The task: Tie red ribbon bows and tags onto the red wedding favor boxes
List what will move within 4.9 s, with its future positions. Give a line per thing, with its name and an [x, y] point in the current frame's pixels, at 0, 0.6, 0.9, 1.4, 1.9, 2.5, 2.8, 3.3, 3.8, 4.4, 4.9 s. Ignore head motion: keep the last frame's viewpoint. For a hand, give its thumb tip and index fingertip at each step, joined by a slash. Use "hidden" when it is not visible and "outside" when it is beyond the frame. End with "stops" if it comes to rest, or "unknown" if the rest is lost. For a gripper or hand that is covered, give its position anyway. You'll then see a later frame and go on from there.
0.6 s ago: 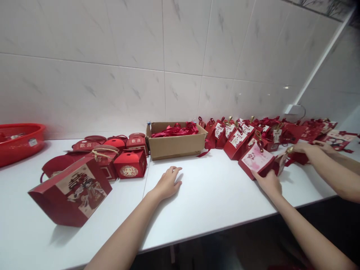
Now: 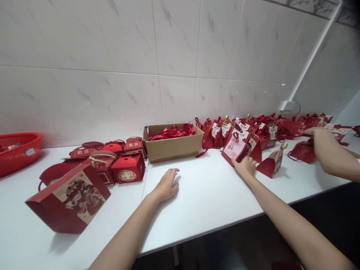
red favor box with pink front: [235, 150] [240, 146] [240, 146] [240, 146] [248, 142] [237, 144] [238, 141] [245, 140] [251, 139] stops
tapered red favor box with gold handle: [272, 163] [275, 160] [269, 167] [225, 145] [222, 144] [222, 144] [222, 144] [222, 144] [224, 144] [235, 141] [235, 141]
tapered red favor box with couple picture: [254, 149] [254, 149] [254, 149] [254, 149] [254, 149] [254, 149] [254, 149] [254, 149] [254, 149] [254, 149] [264, 130]
right hand: [232, 158]/[244, 156] [268, 159]/[292, 156] [275, 174]/[273, 174] [228, 149]/[228, 148] [241, 151]/[261, 146] [244, 143]/[252, 141] [240, 145]/[253, 143] [240, 145]/[254, 142] [221, 151]/[229, 146] [258, 147]/[277, 148] [254, 142]/[266, 139]

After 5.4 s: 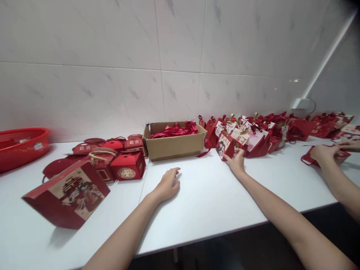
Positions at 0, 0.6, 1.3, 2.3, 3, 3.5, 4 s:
rectangular red box with wedding illustration: [69, 195] [69, 195] [184, 181] [192, 181] stops
cardboard box of red ribbons: [175, 140] [175, 140] [174, 140] [181, 138] [182, 136] [179, 137] [179, 139]
white tag with wedding couple print: hidden hidden hidden [184, 146] [236, 116] [213, 133] [263, 111]
long red satin ribbon: hidden hidden hidden hidden [218, 134] [228, 169] [228, 169]
left hand: [177, 182]/[181, 171] [133, 187]/[119, 172] [176, 176]/[175, 169] [167, 163]/[168, 161] [164, 158]/[168, 145] [166, 158]/[169, 144] [162, 152]/[163, 143]
right hand: [224, 153]/[235, 150] [223, 159]/[226, 159] [194, 134]/[192, 129] [187, 141]/[190, 141] [246, 114]/[245, 108] [213, 123]/[215, 123] [293, 82]/[278, 92]

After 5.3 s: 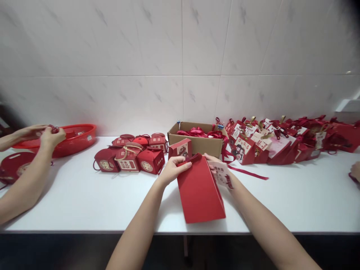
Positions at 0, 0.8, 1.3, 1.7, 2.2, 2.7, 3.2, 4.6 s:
white tag with wedding couple print: [221, 175] [220, 183] [208, 185] [208, 186] [205, 185] [203, 184] [204, 184] [223, 184]
plain red tapered favor box: [200, 191] [199, 177] [198, 172] [198, 173] [197, 171] [197, 170] [198, 170] [200, 190]
short dark red ribbon loop: [192, 159] [197, 147] [194, 150] [194, 151] [193, 150] [193, 151] [193, 152] [191, 161]
left hand: [193, 165]/[193, 166] [194, 146]/[191, 148] [197, 155]/[196, 161] [196, 156]/[196, 157] [196, 157]/[196, 158] [196, 157]/[196, 158] [198, 158]/[195, 154] [193, 162]/[186, 166]
right hand: [206, 155]/[201, 167] [205, 159]/[204, 161] [203, 164]/[198, 155] [203, 164]/[198, 156] [203, 165]/[198, 155] [204, 166]/[197, 155] [204, 165]/[198, 155] [204, 166]/[205, 164]

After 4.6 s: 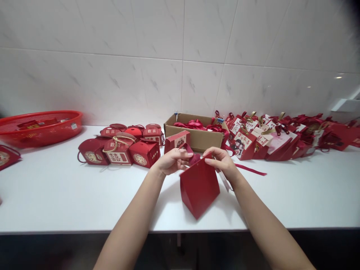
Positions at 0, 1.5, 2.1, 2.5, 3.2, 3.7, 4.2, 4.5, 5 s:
white tag with wedding couple print: [226, 181] [205, 165] [207, 176] [206, 184] [210, 183] [237, 258] outside outside outside
plain red tapered favor box: [199, 187] [195, 192] [195, 194] [207, 197] [211, 197] outside outside outside outside
short dark red ribbon loop: [190, 154] [187, 157] [170, 168] [182, 178] [189, 191] [187, 203] [189, 252] [185, 253] [183, 263]
left hand: [193, 155]/[185, 159] [198, 163]/[194, 158] [174, 157]/[171, 158] [179, 169]/[178, 168] [198, 179]/[191, 173] [199, 210]/[191, 202] outside/[210, 249] outside/[202, 244] outside/[200, 252]
right hand: [205, 160]/[206, 158] [222, 149]/[215, 153] [213, 162]/[210, 156] [207, 167]/[214, 166] [214, 174]/[216, 173] [233, 223]/[235, 214] outside/[233, 258] outside/[225, 255] outside/[223, 262]

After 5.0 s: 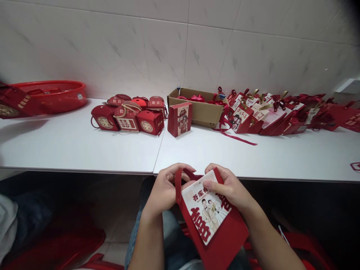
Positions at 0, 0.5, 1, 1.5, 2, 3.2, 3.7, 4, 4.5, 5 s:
white tag with wedding couple print: [207, 207] [208, 211] [207, 211] [205, 201] [205, 193] [202, 190] [206, 188] [206, 187] [201, 194] [200, 195]
plain red tapered favor box: [214, 221] [215, 225] [214, 224] [210, 211] [207, 202] [203, 201] [205, 200] [206, 197] [199, 205] [199, 205]
short dark red ribbon loop: [183, 177] [183, 178] [183, 173] [184, 187] [187, 182] [196, 167] [200, 165] [201, 164] [196, 172] [195, 171]
left hand: [200, 187]/[195, 174] [199, 189]/[193, 181] [200, 187]/[194, 180] [198, 190]/[198, 176] [192, 181]/[196, 167] [199, 175]/[198, 174] [202, 175]/[201, 170] [200, 173]/[196, 164] [201, 182]/[196, 175] [201, 178]/[198, 180]
right hand: [204, 183]/[210, 180] [204, 189]/[210, 185] [204, 189]/[211, 185] [204, 188]/[199, 179] [206, 182]/[202, 177] [206, 177]/[202, 174] [210, 172]/[208, 174] [209, 175]/[208, 174] [202, 185]/[202, 183] [202, 186]/[201, 183]

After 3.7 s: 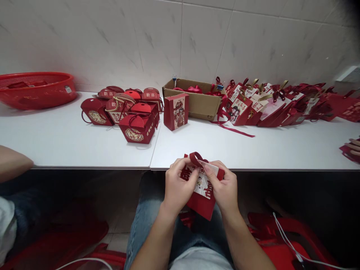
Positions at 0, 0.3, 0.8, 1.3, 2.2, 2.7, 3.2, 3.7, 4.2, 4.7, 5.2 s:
rectangular red box with wedding illustration: [176, 112] [176, 112] [176, 112] [176, 112] [176, 112] [176, 112] [176, 112] [176, 112] [176, 112] [173, 111] [186, 117]
white tag with wedding couple print: [201, 182] [202, 180] [196, 188] [195, 189] [197, 189] [197, 191] [267, 101] hidden hidden hidden hidden
plain red tapered favor box: [201, 194] [201, 191] [195, 199] [195, 199] [198, 202] [198, 200] [257, 113] [224, 109] [222, 108] [227, 100] [227, 100]
short dark red ribbon loop: [196, 159] [196, 159] [191, 166] [191, 166] [191, 168] [191, 165] [287, 81] hidden hidden hidden hidden
left hand: [198, 169]/[197, 164] [196, 168]/[192, 159] [196, 176]/[192, 169] [196, 173]/[193, 174] [198, 175]/[195, 174] [197, 174]/[191, 166] [179, 152]/[177, 151] [182, 154]/[180, 154] [181, 154]/[181, 154] [180, 155]/[181, 154] [176, 139]/[171, 134]
right hand: [205, 166]/[203, 168] [205, 169]/[204, 168] [198, 179]/[198, 177] [197, 180]/[197, 177] [199, 177]/[200, 180] [199, 181]/[201, 185] [285, 91]/[288, 91] [229, 114]/[235, 113] [223, 115]/[223, 109] [160, 109]/[175, 89] [195, 107]/[194, 98]

